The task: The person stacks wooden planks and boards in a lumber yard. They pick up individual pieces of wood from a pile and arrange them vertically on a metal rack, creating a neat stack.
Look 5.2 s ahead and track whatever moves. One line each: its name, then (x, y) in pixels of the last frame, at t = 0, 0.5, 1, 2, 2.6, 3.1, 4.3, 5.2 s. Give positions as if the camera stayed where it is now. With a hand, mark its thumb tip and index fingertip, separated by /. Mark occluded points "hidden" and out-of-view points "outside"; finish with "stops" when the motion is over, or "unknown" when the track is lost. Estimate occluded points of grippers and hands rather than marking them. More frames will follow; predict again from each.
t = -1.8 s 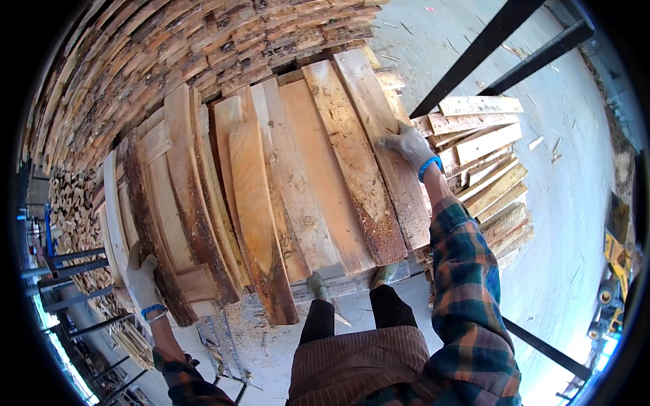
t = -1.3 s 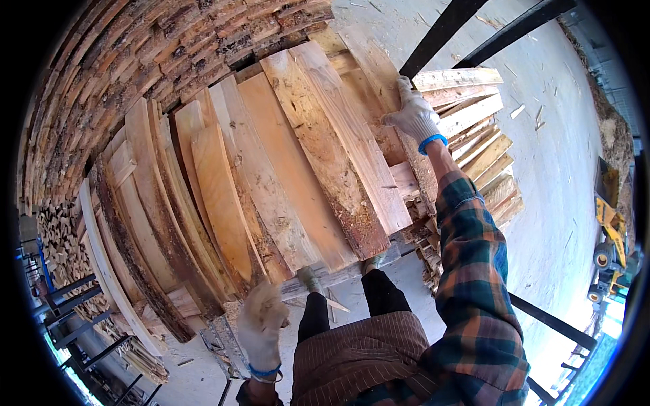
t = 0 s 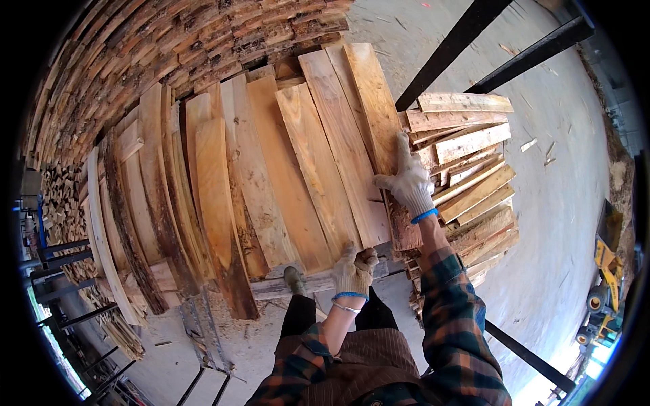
tan plank with bark end: (384, 137) (384, 140) (365, 134) (247, 97) stops
light yellow grained plank: (319, 167) (302, 150) stops
orange plank with dark end: (218, 213) (218, 213) (222, 228) (259, 273) (317, 224) (291, 223) (195, 189) (204, 196)
pale pink smooth plank: (197, 117) (197, 117) (193, 160) (217, 227) (269, 218) (200, 230) (315, 210) (315, 210)
left hand: (349, 240)/(357, 244) (268, 313)/(259, 302) (245, 305)/(247, 295) (288, 378)/(288, 364) (345, 315)/(344, 297) (261, 309)/(266, 301) (207, 308)/(218, 302) (198, 297)/(194, 281)
right hand: (378, 182)/(405, 134) (373, 162)/(398, 120) (391, 192)/(397, 131) (269, 203)/(267, 174) (363, 245)/(346, 210) (319, 224)/(289, 196) (211, 181)/(210, 154) (224, 176)/(231, 146)

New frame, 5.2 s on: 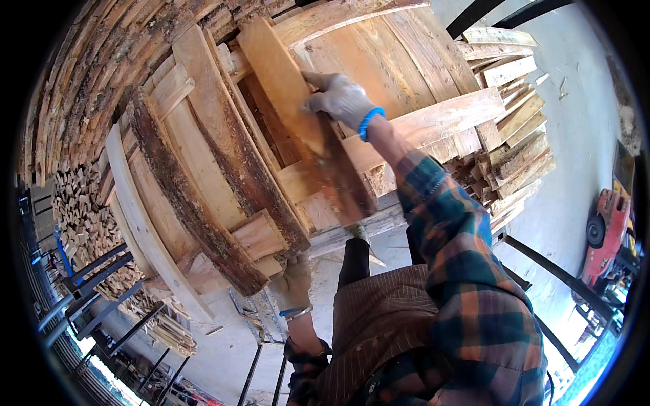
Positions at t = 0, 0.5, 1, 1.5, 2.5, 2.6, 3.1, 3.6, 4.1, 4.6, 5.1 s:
orange plank with dark end: (305, 122) (334, 51) (316, 64) (328, 54) (282, 134) (287, 131) (279, 160) stops
dark bark-covered slab: (183, 203) (183, 203) (183, 203) (183, 203) (183, 203) (183, 203) (183, 203) (270, 116) (310, 122) hidden hidden
left hand: (281, 260)/(270, 243) (260, 257)/(272, 238) (272, 254)/(272, 237) (348, 219)/(335, 189) (266, 261)/(274, 237) (265, 260)/(274, 235) (226, 318)/(230, 296) (216, 228)/(200, 206) (393, 253)/(387, 242) (466, 164)/(449, 162) (469, 133)/(463, 140)
right hand: (309, 105)/(306, 75) (337, 52)/(314, 35) (325, 61)/(332, 67) (336, 49)/(330, 54) (284, 139)/(295, 91) (289, 133)/(299, 91) (232, 145)/(241, 107) (275, 117)/(279, 79) (317, 117)/(328, 94) (484, 205)/(478, 201) (484, 187)/(475, 180)

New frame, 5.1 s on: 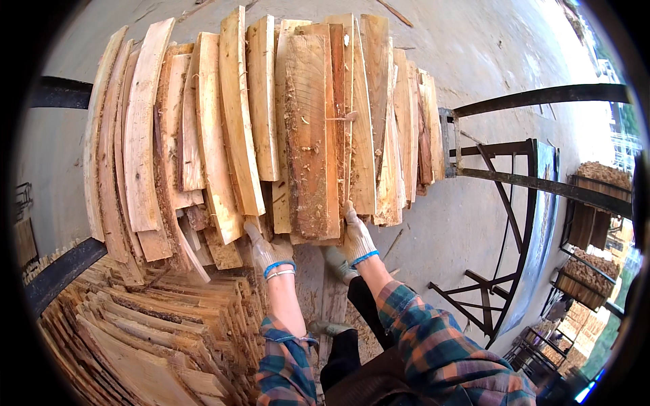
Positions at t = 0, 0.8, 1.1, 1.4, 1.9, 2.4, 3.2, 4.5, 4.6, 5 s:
bundle of bark-edged planks: (315, 132) (330, 152) (327, 198) (330, 194) (352, 296) (349, 360) outside hidden hidden hidden
wide brown bark-edged plank: hidden hidden hidden hidden hidden hidden hidden (99, 359) (107, 351) (108, 332)
pale yellow plank: hidden hidden hidden hidden hidden hidden hidden (160, 390) (168, 391) (167, 371)
left hand: (246, 222)/(262, 214) (317, 238)/(310, 228) (296, 279)/(308, 266) (281, 239)/(296, 237) (307, 313)/(322, 303) (344, 371)/(319, 326) (177, 404)/(184, 391) (176, 389)/(174, 396) (174, 390)/(173, 400) (159, 382)/(169, 373)
right hand: (349, 206)/(336, 204) (360, 227)/(351, 223) (366, 269)/(352, 263) (375, 233)/(357, 236) (405, 296)/(391, 292) (430, 339)/(396, 314) (151, 404)/(129, 370) (115, 372)/(77, 335) (115, 365)/(82, 328) (127, 350)/(86, 306)

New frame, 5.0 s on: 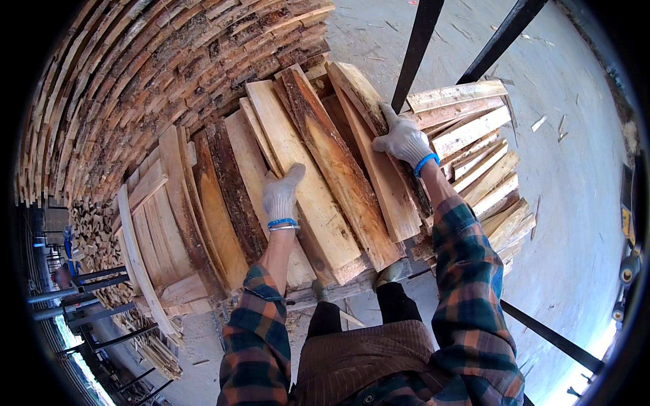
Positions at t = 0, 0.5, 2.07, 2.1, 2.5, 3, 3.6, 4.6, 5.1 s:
wide brown bark-edged plank: (381, 127) (363, 110) (366, 140) (358, 140) (163, 227) (157, 252) stops
pale yellow plank: (303, 173) (239, 225) (151, 264) (150, 264) (146, 259) (156, 286) (161, 292) (160, 295) (166, 293)
long yellow plank: (347, 270) (291, 339) (196, 344) (196, 345) (198, 330) (201, 335) hidden (202, 334) (202, 330)
orange plank with dark streaks: (337, 167) (337, 167) (337, 167) (337, 167) (337, 167) (301, 168) (357, 123) (323, 152) (323, 152)
pale cream plank: hidden hidden hidden hidden hidden hidden (317, 167) (391, 281) (338, 257)
salmon-colored plank: (384, 178) (389, 191) (314, 174) stops
left hand: (299, 166)/(279, 171) (232, 209)/(236, 203) (147, 257)/(143, 257) (148, 257)/(144, 257) (153, 246)/(151, 243) (147, 256)/(153, 253) (143, 263)/(145, 260) (145, 259)/(152, 254) (145, 256)/(151, 250)
right hand: (374, 145)/(387, 102) (369, 144)/(378, 101) (361, 114)/(364, 104) (356, 115)/(360, 105) (156, 209)/(165, 188) (305, 192)/(324, 144) (360, 129)/(363, 112) (358, 307)/(377, 279) (316, 260)/(354, 253)

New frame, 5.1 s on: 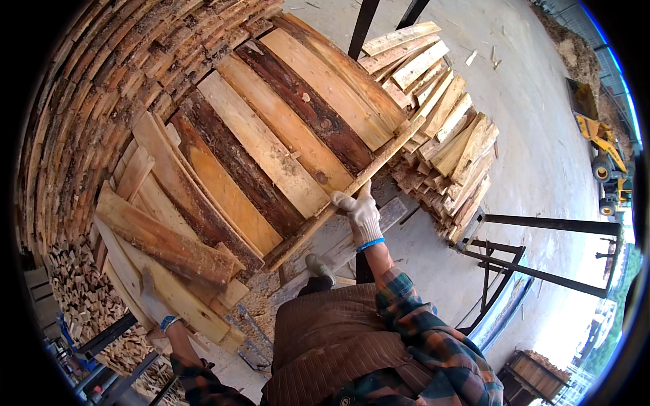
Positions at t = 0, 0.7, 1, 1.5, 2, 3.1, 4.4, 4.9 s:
whitish narrow plank: (120, 264) (120, 264) (120, 264) (120, 264) (120, 264) (120, 264) (120, 264) (130, 277)
wide brown bark-edged plank: (165, 242) (165, 242) (165, 242) (165, 242) (165, 242) (165, 242) (165, 217) (184, 204)
pale yellow plank: (183, 299) (173, 297) (154, 265) (154, 265) (155, 294) (134, 234) (243, 69) (243, 69)
long yellow plank: (233, 340) (236, 342) (236, 343) (234, 345) (240, 332) (146, 270) stops
pale cream plank: (350, 191) (381, 180) (333, 138) (324, 157) (325, 146) stops
left hand: (143, 274)/(147, 267) (143, 278)/(145, 272) (171, 280)/(164, 267) (285, 228)/(291, 228) (239, 350)/(241, 332) (225, 317)/(206, 302) (185, 225)/(155, 232) (145, 284)/(126, 298)
right hand: (336, 194)/(363, 182) (358, 220)/(382, 172) (358, 145)/(327, 121) (345, 155)/(312, 157) (267, 210)/(226, 178) (152, 201)/(168, 213) (187, 197)/(183, 170) (175, 205)/(174, 179)

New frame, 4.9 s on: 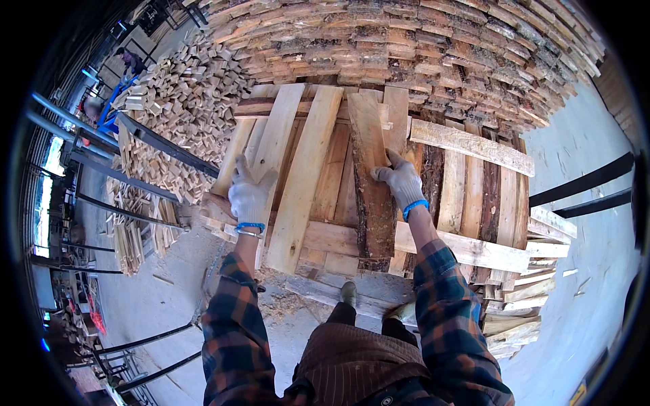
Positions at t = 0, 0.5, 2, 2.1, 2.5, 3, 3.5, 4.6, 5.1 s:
long yellow plank: (304, 178) (302, 177) (423, 214) hidden hidden hidden hidden hidden hidden
bundle of pale planks: hidden hidden (527, 283) (527, 283) (527, 283) (527, 283) (524, 284) (520, 296) (498, 304)
left hand: (272, 175)/(240, 160) (283, 177)/(256, 158) (425, 310)/(431, 292) (442, 314)/(441, 303) (482, 302)/(472, 297) (478, 257)/(482, 246) (500, 258)/(487, 246) (509, 281)/(508, 267) (479, 280)/(466, 282)
right hand: (371, 171)/(382, 154) (297, 180)/(319, 169) (447, 344)/(445, 342) (451, 354)/(448, 354) (486, 354)/(479, 359) (500, 301)/(494, 309) (494, 299)/(485, 304) (500, 311)/(494, 310) (471, 329)/(463, 321)

